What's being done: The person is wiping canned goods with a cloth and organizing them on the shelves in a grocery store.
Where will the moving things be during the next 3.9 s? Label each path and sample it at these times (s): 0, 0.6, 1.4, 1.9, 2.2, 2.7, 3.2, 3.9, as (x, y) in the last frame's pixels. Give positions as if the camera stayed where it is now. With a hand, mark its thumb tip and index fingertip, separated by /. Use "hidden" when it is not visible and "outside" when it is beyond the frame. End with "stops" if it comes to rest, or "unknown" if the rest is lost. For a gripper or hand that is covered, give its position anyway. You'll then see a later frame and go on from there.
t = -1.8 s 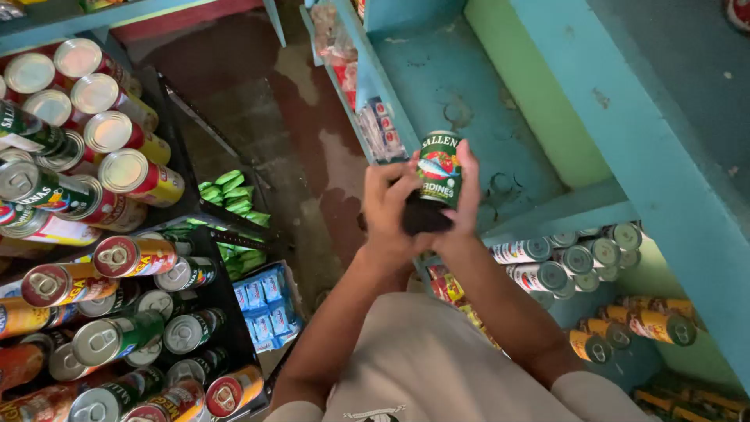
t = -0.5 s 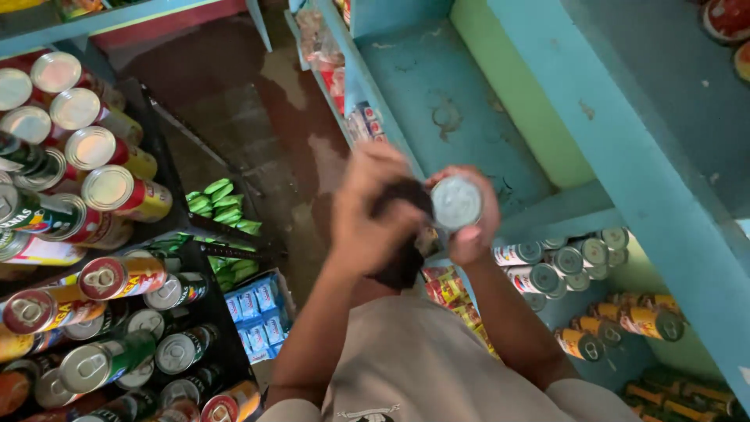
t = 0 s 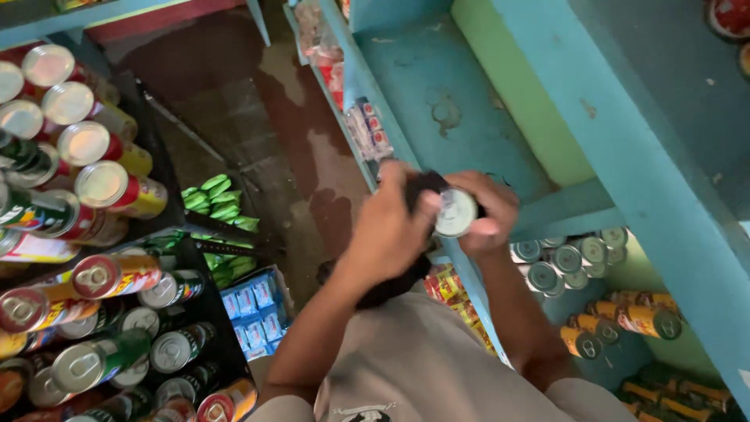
black cloth: (404, 240) (377, 216) (430, 211) (456, 212) (465, 227) (486, 222) (400, 229) (388, 253)
green sardine can: (455, 212) (481, 207) (487, 229) (488, 229) (501, 230) (498, 229) (506, 230) (507, 241)
left hand: (430, 193)/(407, 176) (473, 218)/(492, 196) (433, 176)/(411, 168) (479, 200)/(461, 196) (469, 234)/(471, 212) (487, 229)/(511, 217) (472, 236)/(498, 206) (474, 249)/(501, 217)
right hand: (497, 239)/(446, 184) (515, 232)/(457, 185) (543, 217)/(467, 202) (535, 207)/(480, 203) (543, 210)/(489, 208) (527, 205)/(516, 207) (519, 196)/(480, 203) (510, 205)/(480, 215)

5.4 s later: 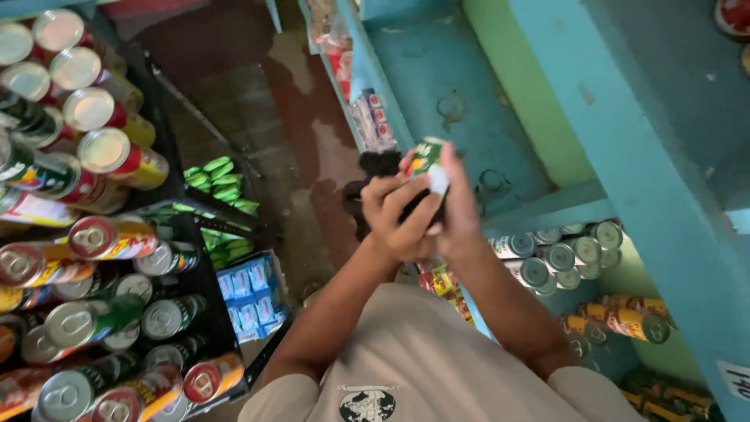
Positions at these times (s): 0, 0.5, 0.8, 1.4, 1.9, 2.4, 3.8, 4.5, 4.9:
black cloth: (377, 188) (417, 217) (390, 159) (311, 219) (329, 241) (329, 199) (251, 303) (220, 286) (214, 240)
green sardine can: (429, 168) (448, 138) (418, 80) (477, 17) (467, 6) outside stops
green sardine can: (29, 168) (29, 168) (29, 168) hidden hidden hidden (12, 165) (247, 153) (311, 180)
left hand: (442, 235)/(443, 202) (416, 147)/(428, 143) (357, 73)/(387, 97) (282, 212)/(294, 214) (292, 229)/(311, 238) (323, 191)/(320, 188) (285, 315)/(264, 287) (263, 263)/(257, 247) (255, 210)/(236, 177)
right hand: (452, 149)/(413, 163) (458, 152)/(444, 120) (467, 83)/(436, 82) (487, 34)/(496, 22) (500, 18)/(489, 20) (439, 55)/(450, 44) (28, 177)/outside (252, 105)/(215, 121) (317, 161)/(296, 165)

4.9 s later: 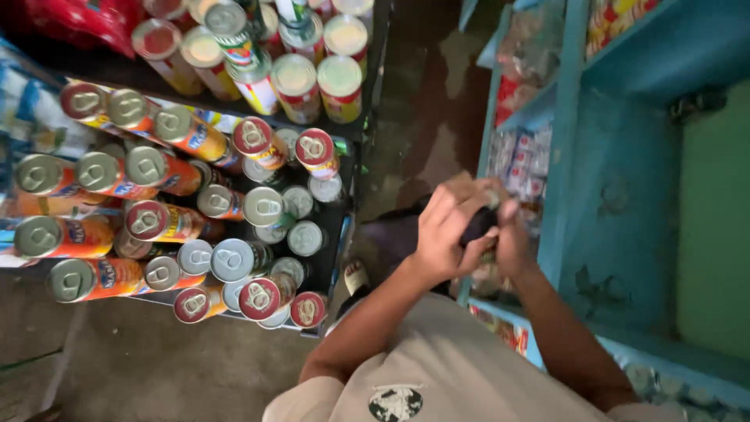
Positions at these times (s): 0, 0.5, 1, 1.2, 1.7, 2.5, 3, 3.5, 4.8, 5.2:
black cloth: (434, 229) (487, 209) (446, 163) (456, 123) (491, 164) (477, 219) (482, 206) (452, 245) (353, 258) (464, 195)
green sardine can: (490, 211) (518, 175) (480, 187) (490, 179) (510, 173) (500, 192) (485, 212) (497, 200) (487, 179) (481, 199)
left hand: (496, 231)/(490, 191) (506, 202)/(503, 153) (478, 154)/(459, 150) (474, 140)/(448, 112) (487, 177)/(504, 145) (468, 235)/(492, 210) (464, 219)/(479, 194) (476, 251)/(474, 232) (475, 223)/(478, 166) (477, 206)/(476, 186)
right hand: (518, 203)/(479, 188) (540, 171)/(515, 152) (501, 170)/(477, 159) (472, 195)/(485, 146) (488, 197)/(496, 162) (485, 219)/(482, 173) (470, 234)/(468, 202) (467, 235)/(482, 174) (464, 206)/(474, 157) (454, 238)/(465, 183)

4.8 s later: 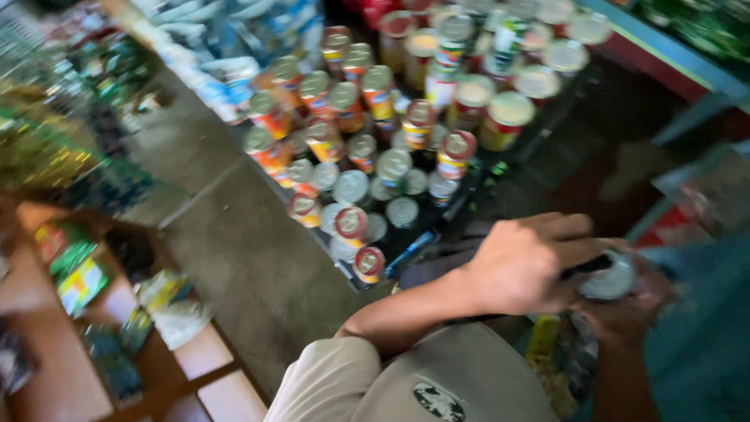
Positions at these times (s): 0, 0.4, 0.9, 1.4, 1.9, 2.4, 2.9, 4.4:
black cloth: (451, 260) (582, 268) (594, 269) (645, 273) (622, 280) (614, 254) (655, 267) (672, 274)
green sardine can: (606, 277) (591, 288) (674, 284) (658, 263) (650, 264) (686, 278) (664, 281) (665, 274)
left hand: (579, 297)/(615, 247) (589, 285)/(600, 266) (619, 230)/(617, 232) (677, 280)/(677, 256) (679, 253)/(658, 232) (709, 311)/(718, 310) (688, 280)/(694, 273) (679, 292)/(689, 294)
right hand: (567, 287)/(604, 250) (542, 305)/(583, 266) (729, 304)/(685, 240) (729, 268)/(662, 232) (715, 265)/(658, 241) outside/(693, 262) (726, 285)/(670, 262) (720, 287)/(676, 265)

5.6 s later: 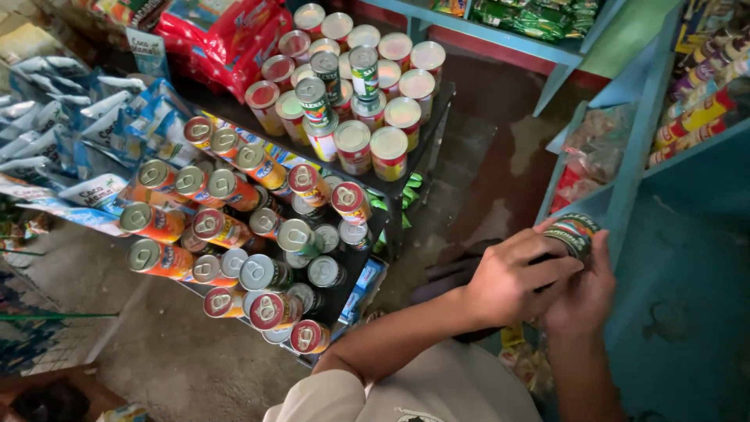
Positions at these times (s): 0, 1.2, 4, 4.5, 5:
black cloth: (469, 281) (540, 275) hidden hidden (434, 329)
green sardine can: (568, 238) (634, 224) outside outside (736, 218)
left hand: (569, 276)/(578, 264) (564, 247)/(558, 208) unknown
right hand: (607, 237)/(572, 231) (603, 253)/(587, 207) (708, 244)/(728, 253) (715, 249)/(725, 257) (719, 265)/(727, 284)

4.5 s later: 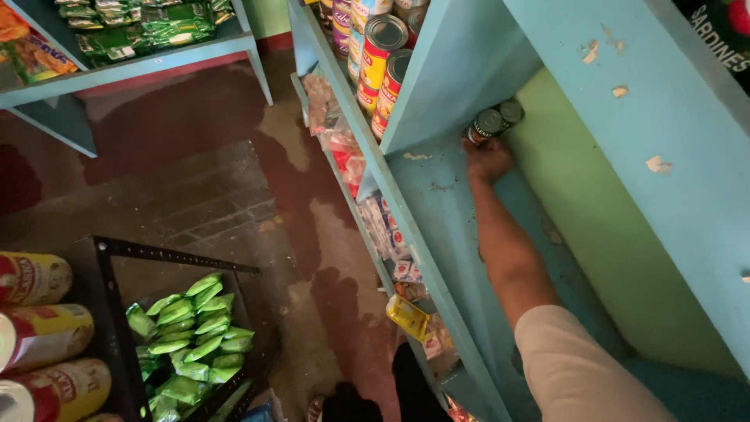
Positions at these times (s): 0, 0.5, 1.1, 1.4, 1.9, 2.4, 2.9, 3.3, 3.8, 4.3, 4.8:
green sardine can: (485, 127) (452, 159) stops
right hand: (469, 139)/(479, 138) (481, 150)/(498, 160) outside outside outside unknown

